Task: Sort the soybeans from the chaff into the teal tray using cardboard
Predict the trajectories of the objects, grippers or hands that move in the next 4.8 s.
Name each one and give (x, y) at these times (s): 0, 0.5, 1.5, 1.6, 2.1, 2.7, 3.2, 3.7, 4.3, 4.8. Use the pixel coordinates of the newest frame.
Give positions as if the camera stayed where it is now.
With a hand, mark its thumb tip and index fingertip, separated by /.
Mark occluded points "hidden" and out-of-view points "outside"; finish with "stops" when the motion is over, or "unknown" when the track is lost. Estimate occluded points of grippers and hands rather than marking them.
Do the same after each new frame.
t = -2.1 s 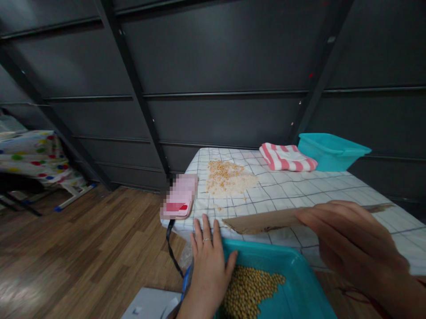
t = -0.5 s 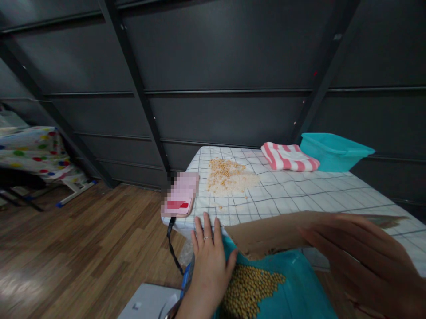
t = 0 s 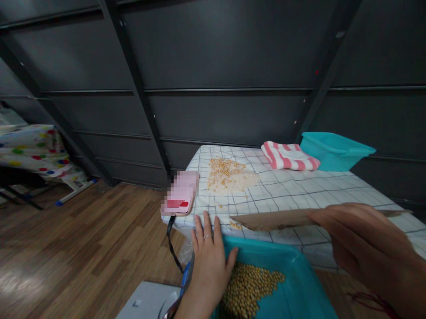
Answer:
brown cardboard piece: (303, 217) (297, 219) (298, 222) (293, 219) (286, 213) (293, 194) (277, 199) (282, 206) (278, 201) (274, 203)
right hand: (337, 229)/(309, 226) (327, 225)/(298, 223) (331, 234)/(299, 230) (319, 227)/(291, 223) (311, 219)/(287, 215) (321, 200)/(294, 193) (296, 203)/(274, 200) (308, 211)/(280, 209) (303, 206)/(277, 204) (301, 207)/(275, 204)

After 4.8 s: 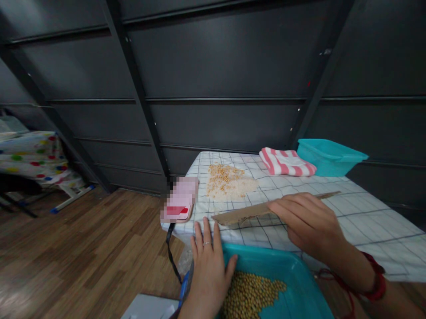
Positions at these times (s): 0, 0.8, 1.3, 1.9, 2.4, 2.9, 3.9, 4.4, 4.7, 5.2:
brown cardboard piece: (268, 208) (264, 210) (278, 217) (308, 204) (298, 208) (297, 162) (318, 176) (321, 180) (318, 180) (310, 181)
left hand: (228, 252)/(217, 225) (228, 252)/(217, 229) (227, 252)/(216, 225) (229, 252)/(216, 226) (231, 253)/(218, 225) (235, 253)/(222, 226) (245, 254)/(231, 228) (243, 254)/(230, 228) (241, 254)/(228, 227) (238, 255)/(225, 228)
right hand: (291, 212)/(268, 209) (286, 213)/(264, 213) (303, 225)/(280, 226) (342, 210)/(312, 201) (315, 215)/(291, 207) (317, 159)/(294, 151) (329, 173)/(308, 163) (335, 175)/(313, 167) (334, 175)/(313, 168) (326, 177)/(306, 169)

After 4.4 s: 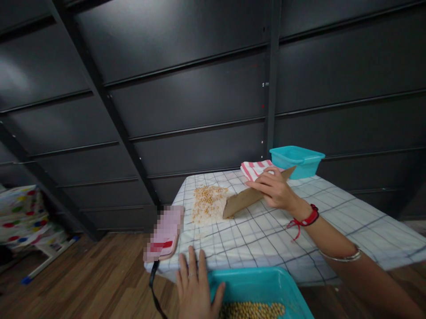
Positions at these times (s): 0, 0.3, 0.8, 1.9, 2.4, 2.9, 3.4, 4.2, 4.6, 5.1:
brown cardboard piece: (253, 194) (249, 195) (244, 197) (245, 204) (244, 208) (243, 209) (246, 214) (252, 246) (239, 216) (207, 231)
left hand: (211, 277)/(200, 253) (210, 278)/(199, 253) (207, 280)/(196, 254) (205, 284)/(192, 255) (203, 283)/(192, 255) (203, 283)/(191, 255) (202, 282)/(191, 255) (200, 284)/(189, 255) (200, 286)/(189, 256) (197, 286)/(187, 255)
right hand: (262, 188)/(244, 185) (260, 189)/(243, 186) (254, 191)/(238, 188) (258, 198)/(237, 195) (257, 203)/(235, 200) (256, 203)/(235, 200) (262, 210)/(237, 209) (271, 249)/(242, 239) (249, 213)/(232, 210) (211, 231)/(199, 231)

